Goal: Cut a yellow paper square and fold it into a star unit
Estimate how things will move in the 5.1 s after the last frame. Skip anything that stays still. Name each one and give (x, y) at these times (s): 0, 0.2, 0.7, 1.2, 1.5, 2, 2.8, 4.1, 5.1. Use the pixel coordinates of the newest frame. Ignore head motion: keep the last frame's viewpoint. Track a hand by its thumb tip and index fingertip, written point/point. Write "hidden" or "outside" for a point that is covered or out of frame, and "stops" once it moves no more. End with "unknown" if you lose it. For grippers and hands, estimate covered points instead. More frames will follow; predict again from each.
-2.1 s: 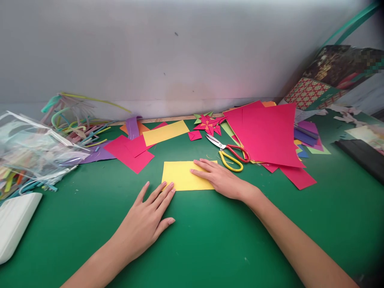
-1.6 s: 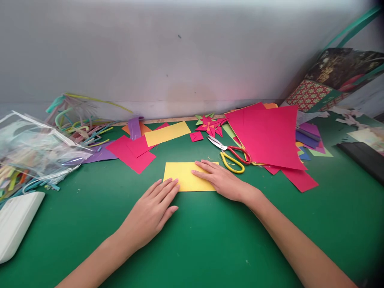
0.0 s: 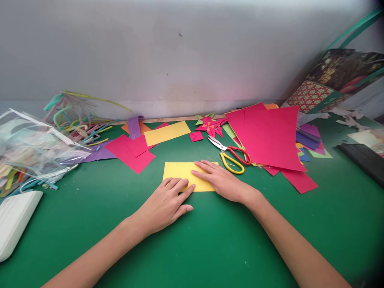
left hand: (192, 208)/(196, 189) (191, 215)/(196, 192) (197, 219)/(202, 192) (210, 209)/(210, 191) (216, 216)/(219, 193) (220, 216)/(220, 191) (208, 199)/(212, 190) (199, 212)/(211, 194) (197, 216)/(209, 189)

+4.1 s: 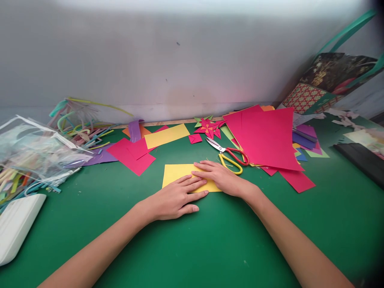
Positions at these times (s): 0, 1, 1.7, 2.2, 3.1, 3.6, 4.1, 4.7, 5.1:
left hand: (199, 212)/(210, 194) (196, 216)/(208, 190) (185, 222)/(199, 197) (169, 222)/(180, 196) (181, 200)/(188, 191) (184, 204)/(195, 197) (193, 198)/(201, 195) (199, 202)/(204, 190) (205, 208)/(211, 193)

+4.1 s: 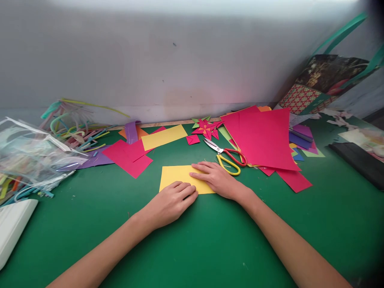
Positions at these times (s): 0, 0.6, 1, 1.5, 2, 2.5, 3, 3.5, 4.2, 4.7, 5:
left hand: (191, 200)/(199, 197) (197, 204)/(202, 192) (203, 210)/(209, 195) (212, 219)/(213, 192) (216, 225)/(218, 197) (213, 224)/(215, 197) (213, 212)/(214, 195) (219, 218)/(218, 196) (222, 220)/(221, 196) (192, 206)/(201, 195) (190, 211)/(203, 195)
right hand: (204, 177)/(191, 175) (203, 178)/(191, 175) (201, 182)/(191, 174) (202, 183)/(191, 175) (200, 181)/(191, 175) (202, 185)/(191, 175) (202, 185)/(190, 175) (203, 185)/(191, 176) (203, 185)/(191, 176) (206, 178)/(191, 174) (205, 178)/(191, 174)

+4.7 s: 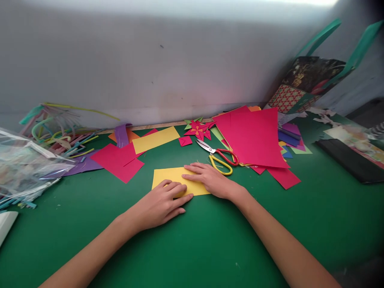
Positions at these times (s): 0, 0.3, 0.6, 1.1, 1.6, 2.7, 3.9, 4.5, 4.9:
left hand: (184, 209)/(194, 197) (182, 214)/(195, 196) (182, 214)/(195, 195) (182, 213)/(196, 194) (182, 213)/(196, 193) (183, 215)/(197, 196) (175, 194)/(183, 190) (182, 194)/(184, 197) (176, 190)/(178, 192)
right hand: (199, 179)/(183, 176) (198, 179)/(183, 176) (199, 176)/(183, 171) (193, 193)/(186, 167) (192, 190)/(186, 165) (198, 193)/(192, 161) (198, 187)/(198, 191) (195, 190)/(195, 197) (201, 182)/(202, 187)

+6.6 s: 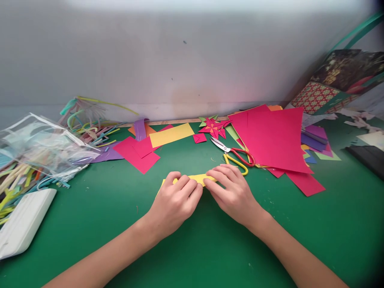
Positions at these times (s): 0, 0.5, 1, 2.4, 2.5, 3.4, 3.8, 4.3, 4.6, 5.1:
creased yellow paper square: (196, 181) (197, 181) (193, 178) (196, 174) (197, 158) (208, 202) (210, 190) (201, 184) (201, 181) (202, 164)
left hand: (194, 188)/(197, 190) (190, 184)/(194, 186) (185, 180)/(189, 184) (191, 178)/(192, 182) (187, 166)/(186, 171) (202, 184)/(211, 173) (194, 178)/(197, 178) (186, 180)/(183, 172) (184, 178)/(183, 155) (178, 161)/(178, 155)
right hand: (212, 184)/(203, 185) (222, 177)/(213, 177) (240, 162)/(233, 157) (229, 172)/(223, 163) (236, 166)/(252, 142) (203, 182)/(218, 189) (211, 172)/(223, 184) (219, 169)/(218, 160) (219, 168)/(219, 157) (228, 158)/(227, 157)

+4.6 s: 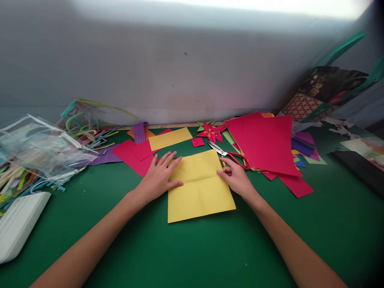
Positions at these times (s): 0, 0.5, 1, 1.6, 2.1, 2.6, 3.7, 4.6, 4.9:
creased yellow paper square: (199, 184) (201, 167) (198, 168) (201, 179) (190, 203) (191, 203) (208, 192) (196, 174) (199, 173)
left hand: (183, 181)/(182, 158) (178, 163)/(178, 158) (176, 165)/(176, 162) (168, 164)/(173, 166) (192, 181)/(190, 186) (191, 185)/(187, 191) (169, 177)/(162, 185) (183, 166)/(182, 168) (189, 173)/(188, 163)
right hand: (217, 171)/(217, 161) (225, 161)/(224, 161) (222, 163)/(219, 162) (230, 168)/(227, 169) (218, 177)/(214, 181) (211, 177)/(210, 182) (224, 165)/(223, 170) (219, 175)/(222, 149) (214, 175)/(211, 169)

